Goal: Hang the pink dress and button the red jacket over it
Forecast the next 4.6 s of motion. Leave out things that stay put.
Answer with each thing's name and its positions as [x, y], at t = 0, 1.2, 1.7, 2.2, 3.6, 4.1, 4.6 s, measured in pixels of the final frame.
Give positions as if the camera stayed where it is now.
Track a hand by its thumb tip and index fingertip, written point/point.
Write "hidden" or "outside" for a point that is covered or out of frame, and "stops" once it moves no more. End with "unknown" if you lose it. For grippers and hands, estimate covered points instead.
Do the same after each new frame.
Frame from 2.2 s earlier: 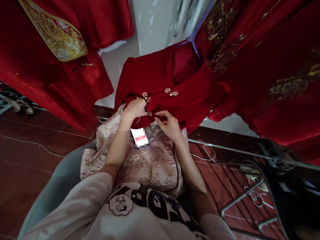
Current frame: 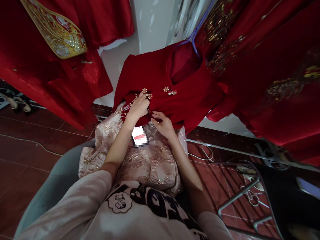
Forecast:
red jacket with pearl buttons: [164, 81] [164, 82] [164, 82] [164, 82] [171, 91] [173, 68] [173, 67]
pink brocade dress: [139, 155] [139, 155] [139, 155] [139, 155] [139, 155] [141, 148] [143, 145]
right hand: [151, 119]/[151, 113] [152, 117]/[158, 112] [158, 118]/[162, 117] [156, 119]/[160, 118] [178, 96]/[180, 90] [182, 84]/[195, 78] [197, 85]/[205, 88]

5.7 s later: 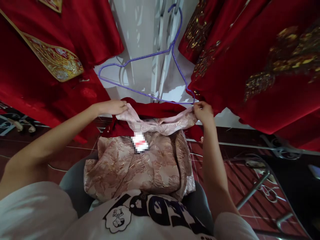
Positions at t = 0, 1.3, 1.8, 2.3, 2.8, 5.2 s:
red jacket with pearl buttons: [156, 111] [156, 111] [156, 111] [156, 111] [156, 111] [140, 95]
left hand: [129, 106]/[127, 109] [151, 115]/[151, 119] [153, 117]/[154, 121] [166, 110]/[164, 118] [139, 89]/[136, 93] [154, 52]/[151, 54]
right hand: [194, 106]/[192, 105] [211, 113]/[211, 112] [209, 111]/[215, 105] [203, 82]/[204, 79] [200, 80]/[199, 77] [191, 81]/[191, 89]

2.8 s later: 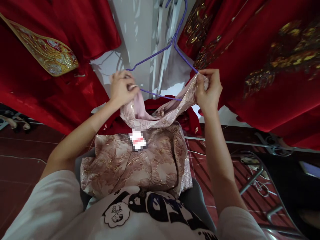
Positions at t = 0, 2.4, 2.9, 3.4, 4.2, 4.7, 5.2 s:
red jacket with pearl buttons: [155, 108] [138, 91] [137, 93] [136, 94] [138, 94] [158, 84] [162, 84]
purple hanger: [174, 43] [168, 42] [166, 41] [165, 40] [165, 39] [167, 41] [170, 45]
left hand: [137, 86]/[134, 89] [153, 46]/[149, 48] unknown
right hand: [200, 77]/[198, 74] [191, 78]/[191, 86] unknown

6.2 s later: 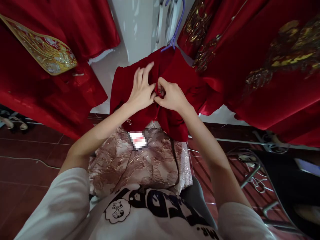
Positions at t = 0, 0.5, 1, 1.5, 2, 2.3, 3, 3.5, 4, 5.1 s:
left hand: [156, 90]/[156, 90] [151, 80]/[151, 87] [151, 88]/[152, 91] [156, 96]/[156, 92] [155, 95]/[158, 96] [155, 93]/[154, 88] [157, 119]/[149, 119] [147, 128]/[148, 131] [131, 111]/[134, 107] [135, 105]/[136, 102]
right hand: [157, 97]/[156, 90] [155, 95]/[157, 84] [157, 93]/[158, 86] [156, 95]/[158, 89] [156, 96]/[162, 86] [154, 108]/[165, 93] [161, 116]/[162, 114] [151, 123]/[158, 115] [149, 122]/[156, 117] [139, 105]/[142, 105]

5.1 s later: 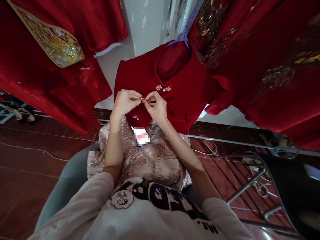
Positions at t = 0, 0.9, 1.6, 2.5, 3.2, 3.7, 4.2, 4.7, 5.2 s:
left hand: [140, 101]/[142, 98] [132, 119]/[139, 114] [138, 113]/[138, 112] [140, 117]/[141, 117] [141, 118]/[143, 117] [142, 120]/[140, 117] [144, 115]/[145, 115] [149, 98]/[148, 99] [142, 94]/[145, 93]
right hand: [145, 101]/[147, 100] [158, 116]/[159, 114] [157, 122]/[158, 120] [145, 116]/[148, 115] [148, 121]/[150, 115] [149, 118]/[149, 115] stops

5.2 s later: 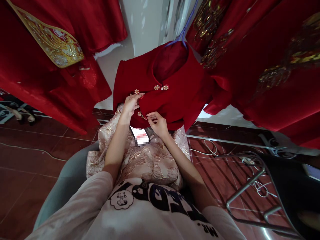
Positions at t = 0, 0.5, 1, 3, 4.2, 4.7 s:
red jacket with pearl buttons: [160, 87] [161, 88] [163, 88] [158, 102] stops
pink brocade dress: [142, 155] [142, 155] [142, 155] [143, 146] [141, 150] [145, 151]
left hand: [142, 94]/[144, 93] [150, 83]/[157, 89] [164, 89]/[163, 86] [127, 57]/[119, 68] [140, 103]/[138, 106] [168, 105]/[168, 106]
right hand: [148, 118]/[147, 117] [149, 118]/[148, 117] [149, 119]/[147, 118] [201, 84]/[200, 81] [201, 109]/[199, 114] [217, 112]/[221, 103]

